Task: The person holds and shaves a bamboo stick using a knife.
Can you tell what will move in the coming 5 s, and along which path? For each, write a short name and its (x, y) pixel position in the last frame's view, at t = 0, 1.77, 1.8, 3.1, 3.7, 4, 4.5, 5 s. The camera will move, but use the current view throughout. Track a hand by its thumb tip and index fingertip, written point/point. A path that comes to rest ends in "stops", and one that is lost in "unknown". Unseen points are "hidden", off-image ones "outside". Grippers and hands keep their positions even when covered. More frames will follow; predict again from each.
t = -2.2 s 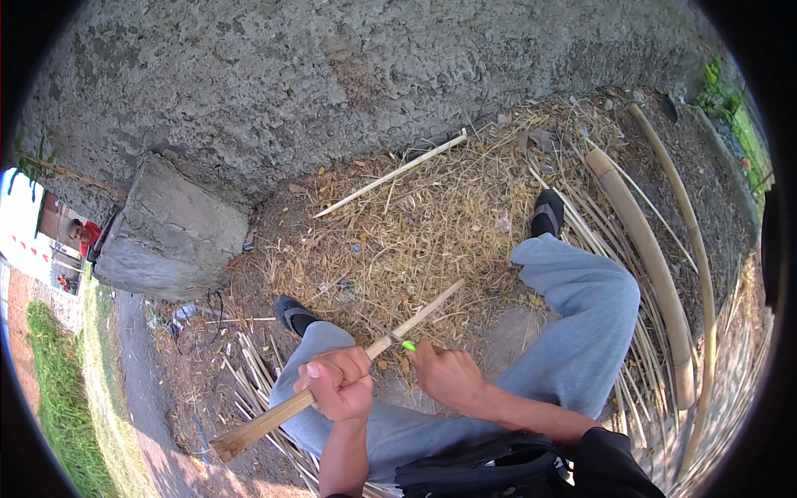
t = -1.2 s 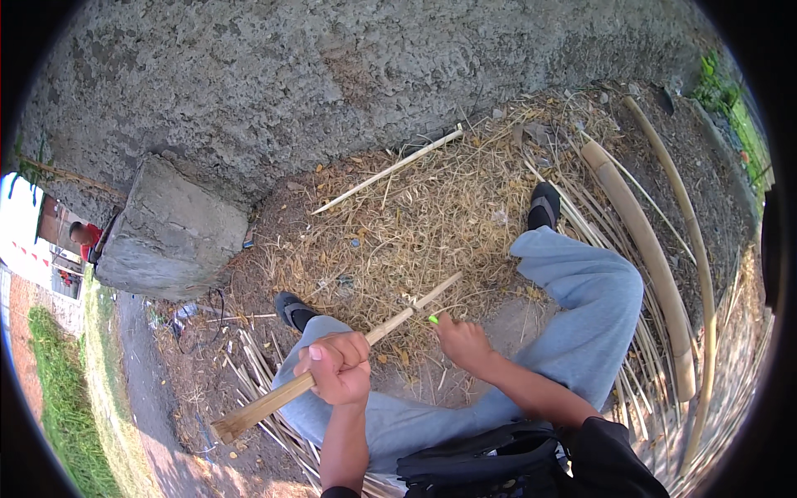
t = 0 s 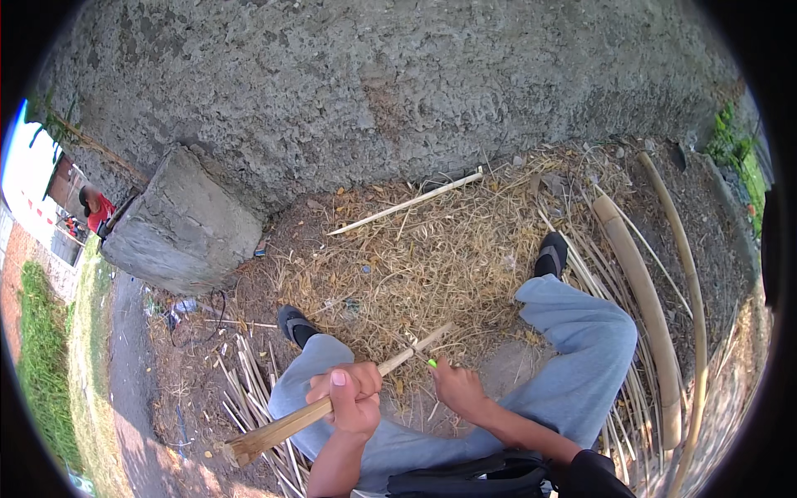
flat bamboo stick: (382, 369) (383, 367) (382, 367) (353, 375) (384, 371) (379, 370) (382, 373) (386, 370)
green-handled knife: (430, 361) (419, 353) (415, 356) (448, 326) (417, 362) (411, 371) (410, 372) (418, 363)
left hand: (332, 366)/(345, 401) (334, 361)/(346, 392) (333, 364)/(345, 395) (254, 424)/(285, 396) (305, 419)/(340, 389) (296, 415)/(331, 391) (307, 417)/(338, 392) (301, 412)/(335, 387)
right hand: (428, 374)/(440, 374) (435, 363)/(443, 363) (429, 367)/(438, 366) (453, 339)/(446, 332) (422, 373)/(435, 376) (412, 382)/(425, 384) (413, 380)/(428, 384) (413, 375)/(429, 379)

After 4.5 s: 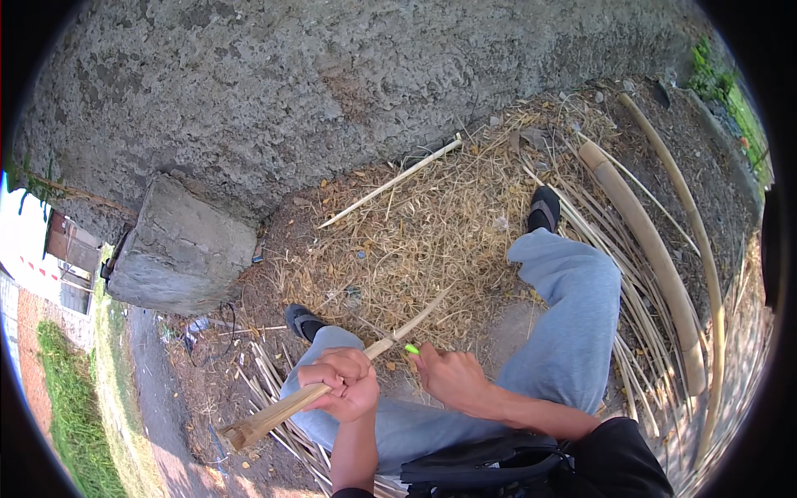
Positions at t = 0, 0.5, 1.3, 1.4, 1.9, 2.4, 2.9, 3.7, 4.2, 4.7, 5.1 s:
flat bamboo stick: (371, 352) (375, 350) (380, 356) (374, 355) (384, 353) (387, 353) (375, 353) (374, 349) (381, 348) (362, 344) (365, 346)
green-handled knife: (410, 349) (417, 339) (423, 339) (414, 338) (426, 339) (437, 334) (419, 344) (428, 326) (451, 317) (432, 323) (437, 318)
left hand: (303, 405)/(332, 377) (297, 401)/(328, 373) (321, 416)/(349, 386) (321, 413)/(348, 384) (331, 416)/(362, 385) (331, 415)/(360, 383) (311, 400)/(341, 372) (314, 404)/(344, 373) (314, 404)/(348, 374) (289, 390)/(323, 364) (298, 399)/(332, 371)
right hand: (413, 356)/(430, 358) (414, 351)/(431, 353) (420, 352)/(437, 353) (420, 351)/(437, 351) (431, 349)/(447, 349) (433, 349)/(451, 350) (430, 347)/(446, 348) (438, 338)/(449, 337) (452, 326)/(461, 328) (441, 330)/(450, 332) (443, 327)/(452, 330)

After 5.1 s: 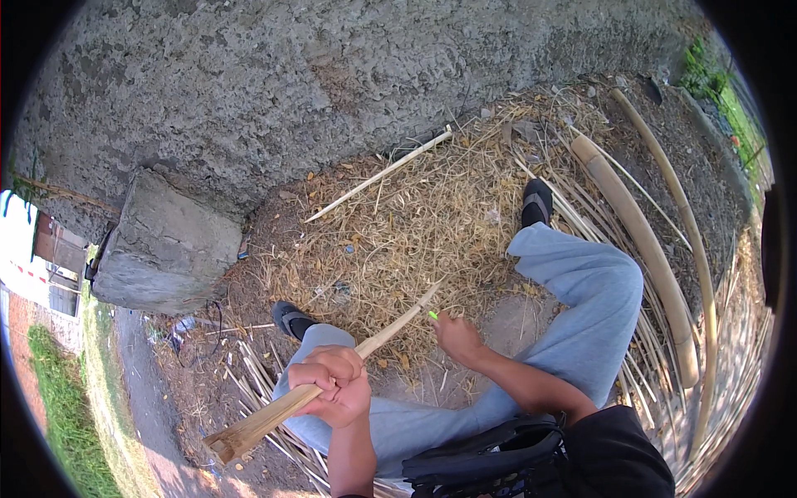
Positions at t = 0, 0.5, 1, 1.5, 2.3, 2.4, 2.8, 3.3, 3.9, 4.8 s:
flat bamboo stick: (364, 350) (371, 349) (368, 350) (349, 344) (363, 347) (360, 345) (357, 346) (342, 345) stops
green-handled knife: (431, 314) (440, 310) (438, 310) (414, 314) (434, 312) (425, 313) (415, 321) (405, 324) (399, 327) (396, 331)
left hand: (293, 410)/(328, 377) (338, 373)/(343, 385) (328, 359)/(331, 379) (299, 349)/(304, 369) (317, 356)/(322, 377) (314, 356)/(318, 377) (306, 355)/(312, 376) (285, 347)/(297, 369) (284, 345)/(291, 365) (290, 352)/(297, 371)
right hand: (437, 322)/(446, 325) (442, 320)/(451, 321) (437, 319)/(446, 321) (420, 323)/(430, 323) (433, 322)/(441, 325) (429, 324)/(438, 327) (424, 327)/(433, 329) (415, 334)/(425, 337) (405, 340)/(418, 341) (404, 344)/(416, 343)

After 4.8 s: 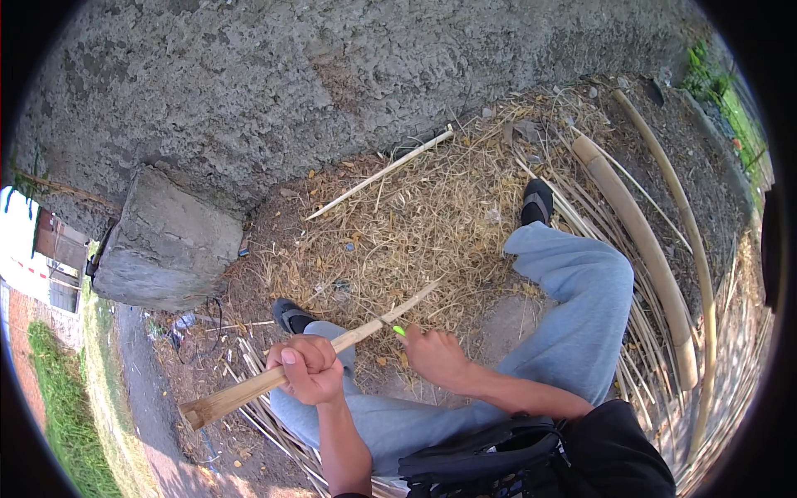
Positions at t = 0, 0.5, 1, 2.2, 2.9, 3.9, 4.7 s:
green-handled knife: (396, 329) (401, 324) (411, 322) (410, 316) (412, 320) (430, 310) (404, 322)
left hand: (290, 348)/(296, 368) (291, 346)/(295, 366) (290, 343)/(302, 366) (289, 340)/(300, 357) (293, 335)/(299, 359) (308, 344)/(312, 365) (263, 364)/(290, 359)
right hand: (404, 342)/(417, 341) (406, 335)/(418, 334) (412, 333)/(425, 334) (418, 331)/(429, 332) (429, 328)/(434, 327) (434, 320)/(443, 321) (412, 334)/(420, 333)

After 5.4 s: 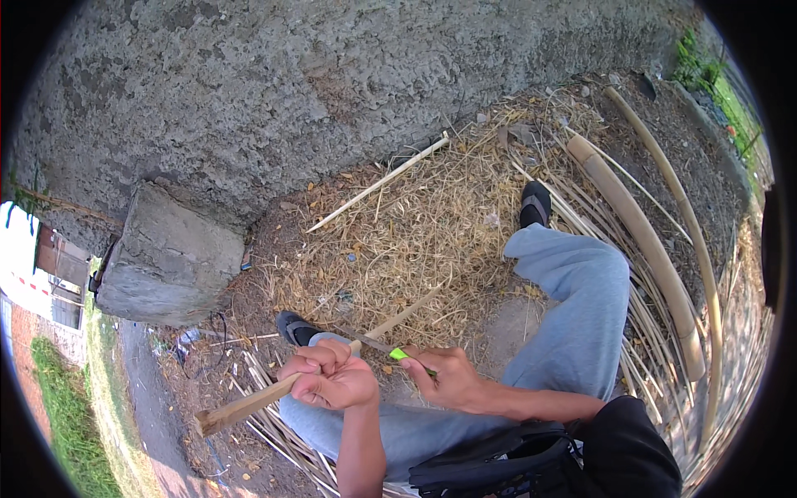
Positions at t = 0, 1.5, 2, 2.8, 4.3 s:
flat bamboo stick: (354, 347) (356, 347) (350, 343) (346, 346) (361, 332)
green-handled knife: (395, 352) (396, 331) (432, 309) (410, 313) (404, 320)
left hand: (290, 384)/(310, 365) (285, 393)/(310, 369) (276, 391)/(300, 368) (279, 391)/(303, 367) (294, 366)/(314, 351)
right hand: (407, 364)/(403, 352) (413, 338)/(409, 335) (432, 319)/(430, 318) (423, 322)/(421, 319) (417, 327)/(422, 339)

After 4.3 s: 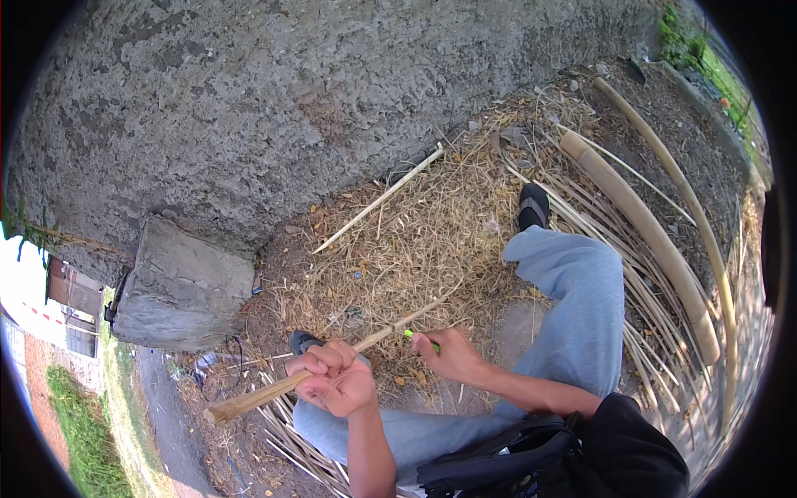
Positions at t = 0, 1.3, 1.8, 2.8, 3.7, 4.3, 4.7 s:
flat bamboo stick: (360, 347) (341, 359) (347, 361) (351, 359) (363, 362) (357, 362) (356, 358)
green-handled knife: (407, 332) (394, 358) (395, 359) (403, 340) (436, 322) (443, 323) (441, 316)
left hand: (300, 381)/(319, 367) (297, 372)/(304, 385) (297, 373)/(307, 386) (310, 377)/(319, 388) (322, 383)/(330, 395) (318, 388)/(322, 394) (315, 383)/(320, 391)
right hand: (420, 339)/(426, 350) (398, 367)/(411, 363) (395, 367)/(412, 364) (408, 353)/(423, 354) (433, 329)/(443, 333) (440, 332)/(450, 336) (437, 324)/(447, 329)

